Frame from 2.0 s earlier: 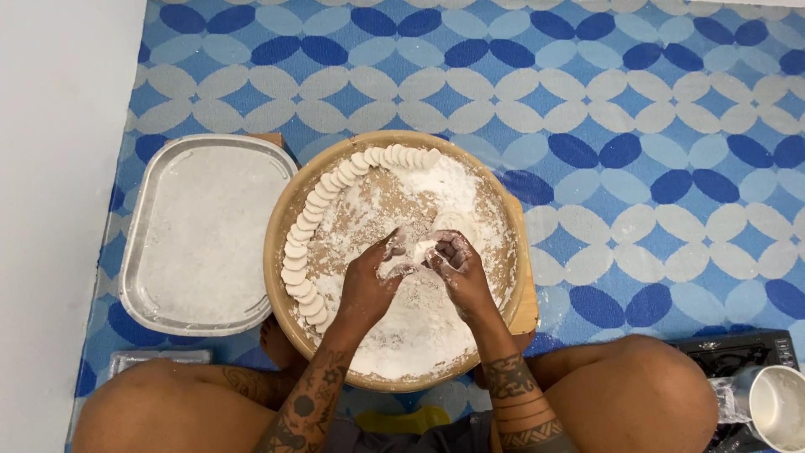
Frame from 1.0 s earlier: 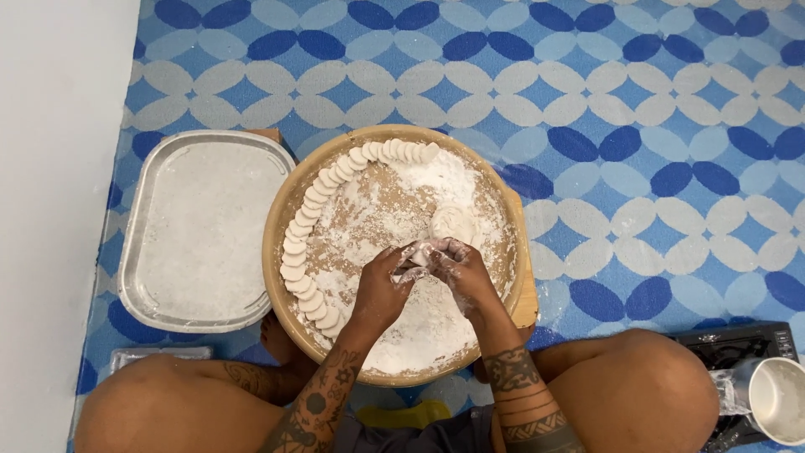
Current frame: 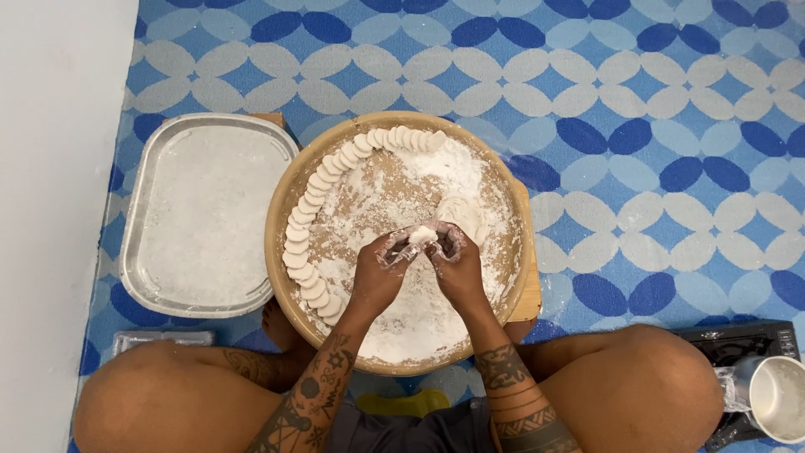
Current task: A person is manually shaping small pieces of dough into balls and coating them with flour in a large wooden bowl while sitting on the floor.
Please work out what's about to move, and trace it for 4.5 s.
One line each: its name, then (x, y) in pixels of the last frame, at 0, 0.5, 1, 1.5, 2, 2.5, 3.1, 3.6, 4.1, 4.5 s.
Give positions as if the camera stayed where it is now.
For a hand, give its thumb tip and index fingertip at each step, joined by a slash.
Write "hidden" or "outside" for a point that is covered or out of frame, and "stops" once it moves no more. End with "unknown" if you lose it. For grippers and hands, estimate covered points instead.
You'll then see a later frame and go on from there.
left hand: (413, 249)/(410, 238) (412, 255)/(406, 235) (407, 248)/(402, 239) (399, 240)/(397, 235) (400, 255)/(405, 251) (416, 254)/(413, 237) (398, 255)/(408, 221) (400, 264)/(412, 255) (396, 262)/(410, 253) (403, 254)/(400, 233)
right hand: (424, 244)/(428, 227) (435, 233)/(432, 225) (406, 256)/(418, 235) (412, 246)/(424, 230) (419, 241)/(418, 235) (428, 234)/(424, 231) (415, 241)/(420, 227) (419, 253)/(418, 245) (416, 256)/(422, 243) (420, 241)/(418, 236)

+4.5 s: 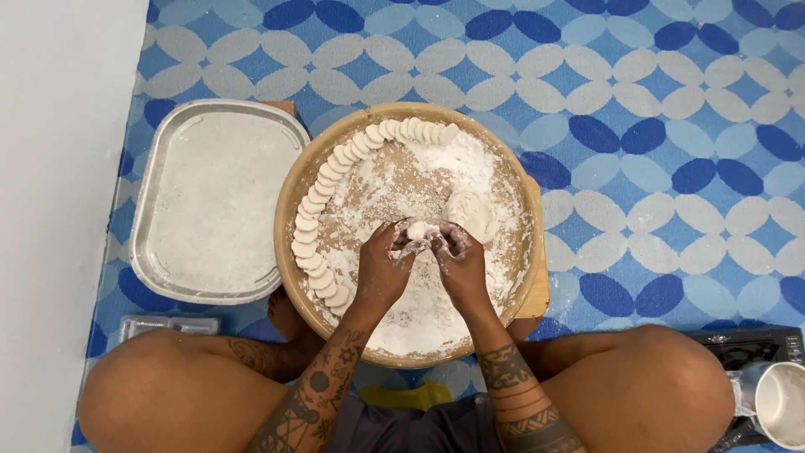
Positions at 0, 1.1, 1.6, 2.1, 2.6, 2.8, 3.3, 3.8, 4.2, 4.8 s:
small white dough piece: (418, 230) (420, 237) (423, 243) (417, 236) (400, 228) (408, 237) (412, 239) (411, 235) (425, 234) (424, 236)
left hand: (412, 247)/(409, 225) (411, 250)/(414, 223) (416, 262)/(415, 241) (409, 253)/(408, 233) (398, 243)/(396, 245) (407, 255)/(406, 253) (408, 254)/(403, 214) (402, 248)/(403, 240) (418, 256)/(406, 220) (416, 247)/(415, 239)
right hand: (429, 234)/(428, 228) (423, 244)/(418, 231) (425, 243)/(420, 259) (434, 242)/(432, 232) (413, 256)/(408, 232) (422, 259)/(419, 233) (423, 236)/(420, 226) (426, 237)/(422, 231) (429, 240)/(429, 230) (427, 238)/(428, 229)

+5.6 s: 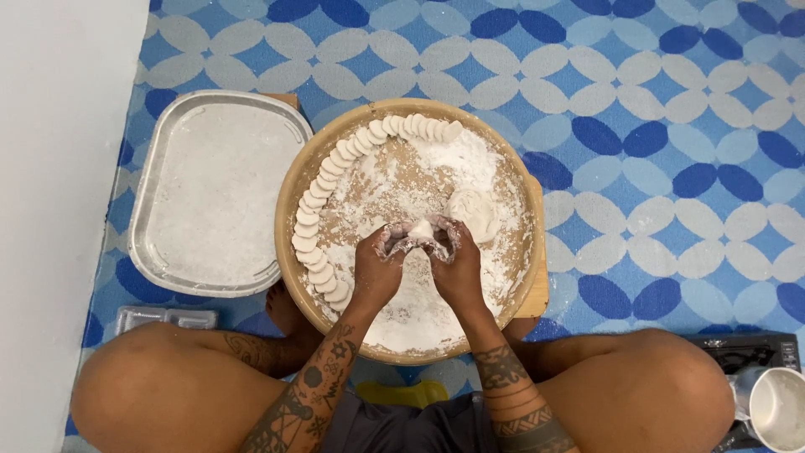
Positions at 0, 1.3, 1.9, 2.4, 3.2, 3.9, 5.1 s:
left hand: (402, 245)/(402, 230) (409, 245)/(409, 240) (415, 247)/(408, 227) (418, 250)/(413, 239) (417, 248)/(418, 236) (421, 243)/(413, 228) (408, 252)/(419, 232)
right hand: (422, 243)/(434, 222) (426, 234)/(423, 228) (435, 229)/(433, 220) (433, 234)/(432, 221) (431, 235)/(433, 223) (425, 241)/(428, 226) (426, 241)/(429, 231)

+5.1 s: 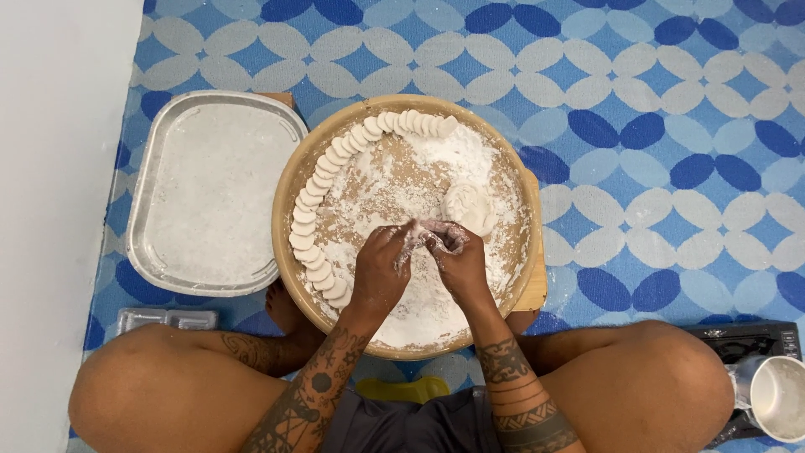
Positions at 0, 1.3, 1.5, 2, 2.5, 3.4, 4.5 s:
left hand: (404, 247)/(414, 227) (409, 249)/(411, 235) (413, 246)/(412, 233) (405, 241)/(406, 230) (402, 244)/(400, 234) (411, 241)/(404, 233) (399, 247)/(396, 236)

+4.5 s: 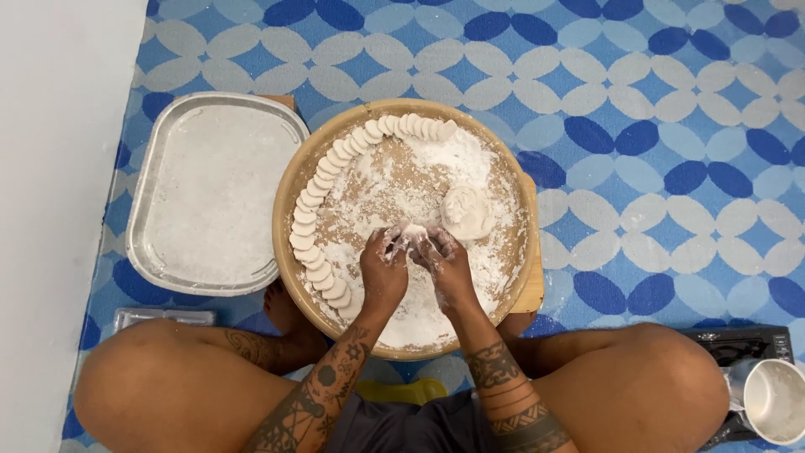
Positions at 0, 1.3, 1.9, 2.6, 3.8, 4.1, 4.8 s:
small white dough piece: (414, 233) (423, 231) (418, 234) (410, 231) (417, 234) (420, 239) (431, 247)
left hand: (399, 248)/(396, 237) (400, 245)/(401, 234) (398, 249)/(399, 238) (397, 238)/(395, 239) (402, 242)/(401, 235) (402, 249)/(402, 242) (418, 252)/(412, 247)

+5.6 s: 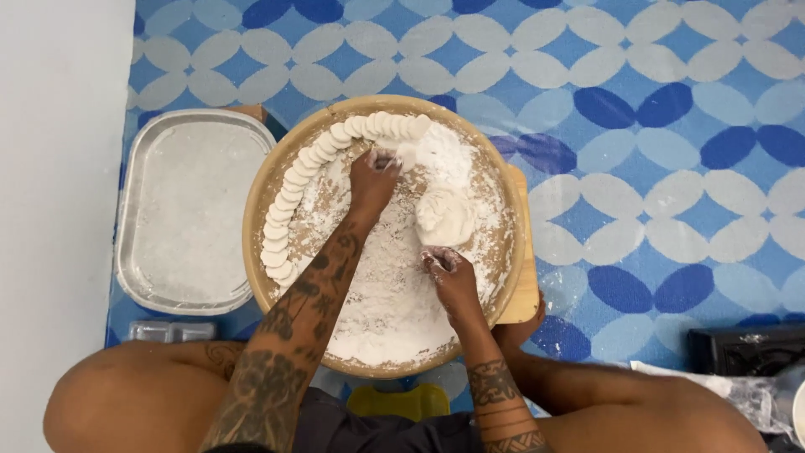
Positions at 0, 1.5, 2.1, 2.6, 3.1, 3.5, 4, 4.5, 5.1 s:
small white dough piece: (389, 159) (410, 136) (425, 132) stops
small white dough piece: hidden hidden hidden (429, 258) (422, 275) (338, 262) (333, 265) (391, 282) (380, 269)
left hand: (400, 162)/(397, 158) (418, 150)/(401, 140) (431, 241)/(418, 197) (418, 281)/(414, 270) (407, 294)/(416, 274) (338, 258)/(351, 261) (336, 271)/(343, 253) (389, 291)/(396, 275) (380, 279)/(382, 265)
right hand: (425, 256)/(426, 251) (439, 248)/(441, 246) (436, 247)/(437, 239) (430, 257)/(434, 243) (448, 255)/(431, 256) (469, 238)/(463, 239) (449, 255)/(453, 247) (389, 289)/(397, 270) (380, 279)/(386, 267)

